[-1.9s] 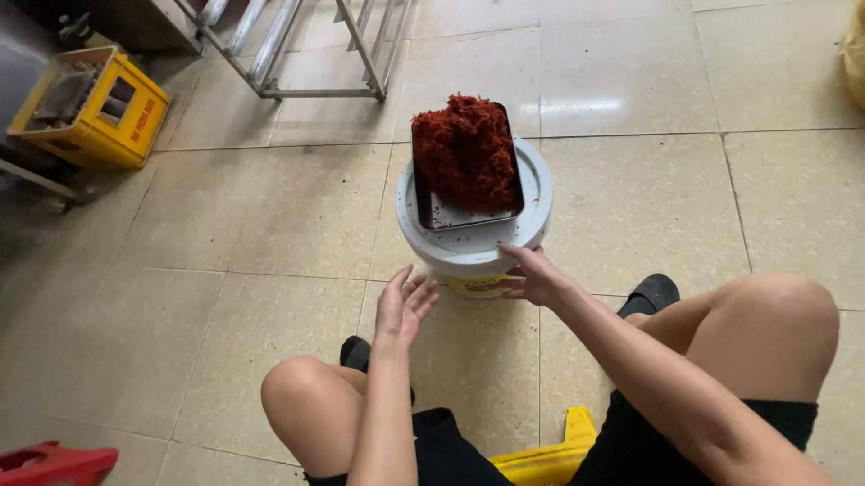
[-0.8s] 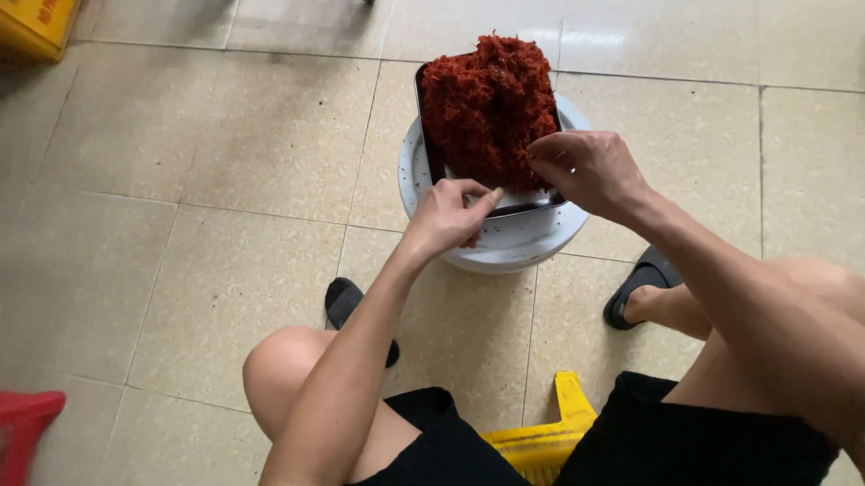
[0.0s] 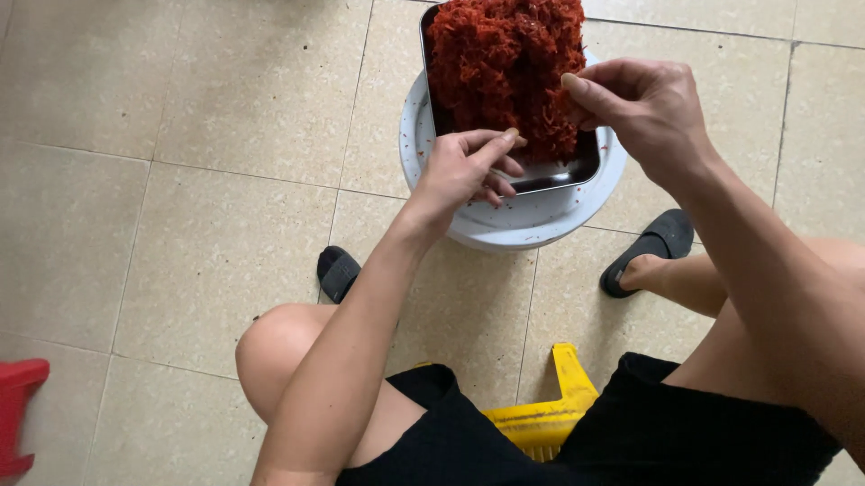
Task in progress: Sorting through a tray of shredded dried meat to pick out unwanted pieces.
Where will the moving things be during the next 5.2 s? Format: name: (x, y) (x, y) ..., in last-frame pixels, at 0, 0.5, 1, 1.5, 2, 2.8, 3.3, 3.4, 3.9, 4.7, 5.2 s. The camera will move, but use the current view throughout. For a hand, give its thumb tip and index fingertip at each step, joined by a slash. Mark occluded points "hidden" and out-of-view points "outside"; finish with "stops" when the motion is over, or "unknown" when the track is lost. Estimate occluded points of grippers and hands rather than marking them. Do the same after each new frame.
small piece of red dried meat: (520, 140) (518, 127) (495, 120) (496, 121) (505, 122) (499, 120) (509, 123) (505, 115) (513, 133) (524, 132) (513, 120)
left hand: (514, 137)/(525, 148) (505, 138)/(512, 120) (483, 133)/(489, 121) (484, 133)/(489, 122) (494, 138)/(501, 128) (479, 128)/(488, 122) (495, 132)/(500, 123) (487, 129)/(492, 119) (504, 144)/(507, 127) (514, 140)/(519, 135) (504, 129)/(509, 124)
right hand: (574, 91)/(568, 84) (529, 118)/(525, 115) (523, 126)/(516, 117) (518, 141)/(515, 122) (523, 129)/(518, 116) (528, 124)/(523, 110) (518, 115)/(528, 122) (535, 100)/(540, 110) (517, 129)/(516, 113) (521, 113)/(528, 127) (527, 124)/(526, 112)

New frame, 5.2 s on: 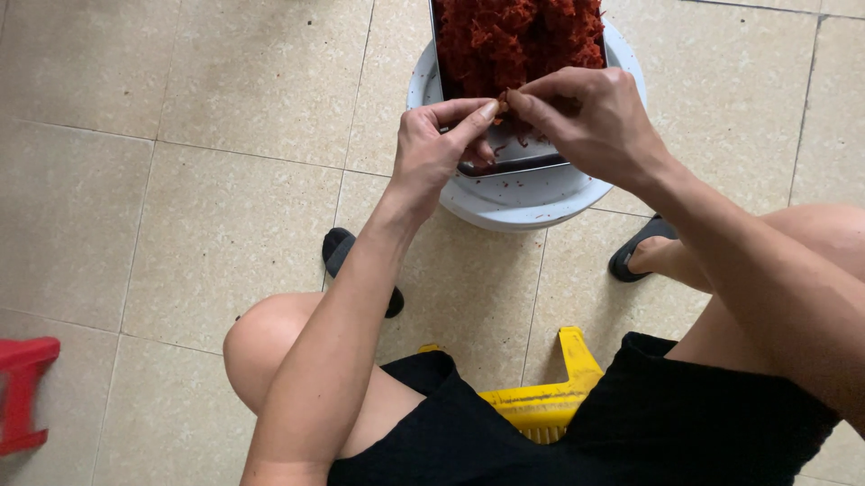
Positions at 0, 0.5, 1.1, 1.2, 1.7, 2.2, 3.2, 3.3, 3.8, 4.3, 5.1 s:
small piece of red dried meat: (503, 104) (502, 111) (495, 108) (496, 108) (499, 116) (506, 133) (504, 130) (505, 130) (500, 126) (386, 362) (434, 251)
left hand: (493, 113)/(499, 109) (495, 119)/(500, 117) (486, 117)/(492, 114) (489, 117)/(491, 114) (491, 121)/(496, 120) (504, 141)/(492, 140) (501, 139)/(498, 79) (503, 144)/(501, 84) (495, 143)/(486, 91) (387, 380)/(376, 353) (427, 266)/(424, 247)
right hand: (517, 107)/(516, 95) (522, 108)/(518, 103) (521, 118)/(515, 108) (518, 123)/(519, 110) (521, 113)/(514, 108) (522, 130)/(515, 121) (510, 120)/(509, 106) (511, 119)/(515, 110) (523, 110)/(516, 95) (392, 361)/(397, 358) (444, 241)/(446, 238)

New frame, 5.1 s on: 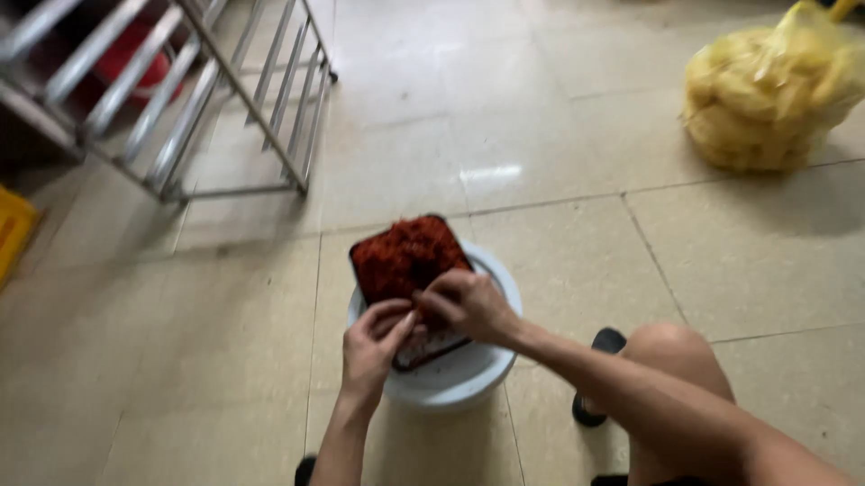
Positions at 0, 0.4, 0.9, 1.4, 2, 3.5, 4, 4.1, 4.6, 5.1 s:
small piece of red dried meat: (416, 309) (483, 205) (475, 198) (484, 198) (475, 186) (465, 199) (469, 196) (470, 194) stops
left hand: (410, 323)/(408, 307) (475, 210)/(477, 199) (470, 201)/(466, 189) (477, 205)/(481, 197) (469, 195)/(471, 190) (466, 207)/(471, 187) (461, 201)/(453, 163) (461, 198)/(455, 164) (472, 207)/(467, 173) (471, 201)/(472, 190)
right hand: (424, 300)/(426, 298) (474, 191)/(485, 193) (493, 169)/(506, 185) (475, 178)/(487, 191) (486, 192)/(485, 185) (482, 200)/(478, 193) (484, 199)/(479, 191) (487, 195)/(486, 190) stops

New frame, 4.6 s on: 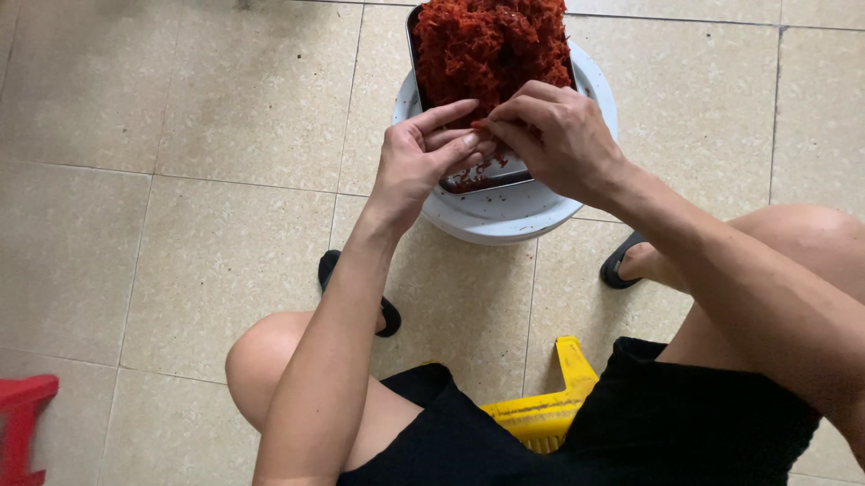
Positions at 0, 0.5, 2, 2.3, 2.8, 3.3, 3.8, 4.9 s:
left hand: (477, 144)/(472, 101) (477, 137)/(478, 123) (480, 140)/(483, 127) (469, 137)/(471, 126) (465, 142)/(466, 131) (445, 164)/(455, 150) (445, 159)/(454, 147) (463, 117)/(463, 99)
right hand: (491, 126)/(491, 124) (494, 121)/(496, 118) (495, 123)/(491, 118) (505, 114)/(502, 108) (498, 139)/(496, 130) (504, 163)/(504, 167) (492, 166)/(482, 172) (490, 121)/(511, 90)

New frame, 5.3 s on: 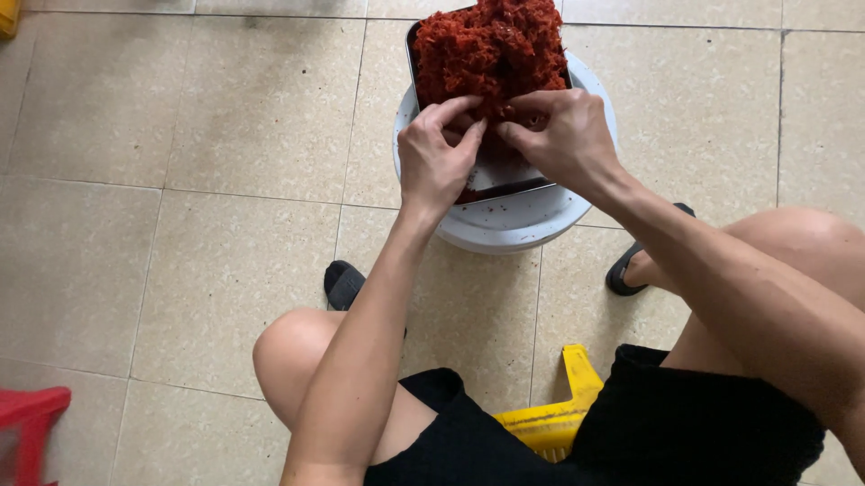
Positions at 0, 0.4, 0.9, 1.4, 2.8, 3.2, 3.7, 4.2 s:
clump of red shredded dried meat: (497, 113) (521, 102) (521, 103) (527, 90) (467, 163) (462, 153) (472, 158) (477, 140)
left hand: (480, 127)/(475, 98) (493, 108)/(487, 89) (503, 133)/(492, 85) (505, 128)/(486, 87) (473, 123)/(474, 155) (462, 122)/(468, 139) (486, 141)/(493, 143) (477, 134)/(481, 132)
right hand: (510, 129)/(509, 99) (535, 115)/(534, 90) (534, 114)/(532, 88) (541, 97)/(539, 75) (474, 152)/(468, 134) (484, 138)/(484, 132) (502, 116)/(506, 120) (501, 132)/(496, 130)

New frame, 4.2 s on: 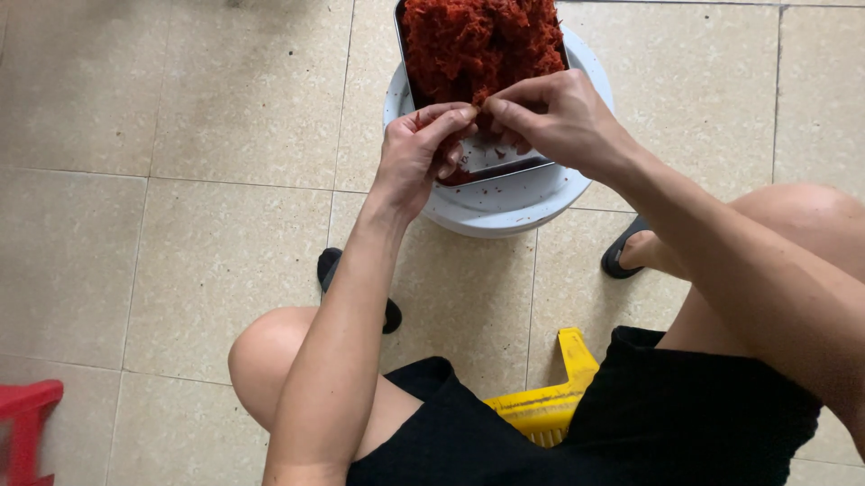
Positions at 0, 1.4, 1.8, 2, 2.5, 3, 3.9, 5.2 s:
clump of red shredded dried meat: (466, 120) (471, 116) (455, 116) (444, 119) (453, 105) (464, 112) (456, 123) (441, 137)
left hand: (466, 114)/(470, 112) (468, 117)/(473, 113) (464, 116)/(463, 111) (450, 114)/(449, 110) (449, 108)/(453, 102) (463, 115)/(469, 111) (471, 122)/(476, 119) (480, 130)/(485, 121)
right hand: (490, 111)/(485, 110) (488, 118)/(484, 108) (493, 105)/(491, 96) (505, 85)/(502, 81) (483, 147)/(495, 131) (488, 118)/(486, 113) (488, 116)/(487, 113) (497, 100)/(495, 105)

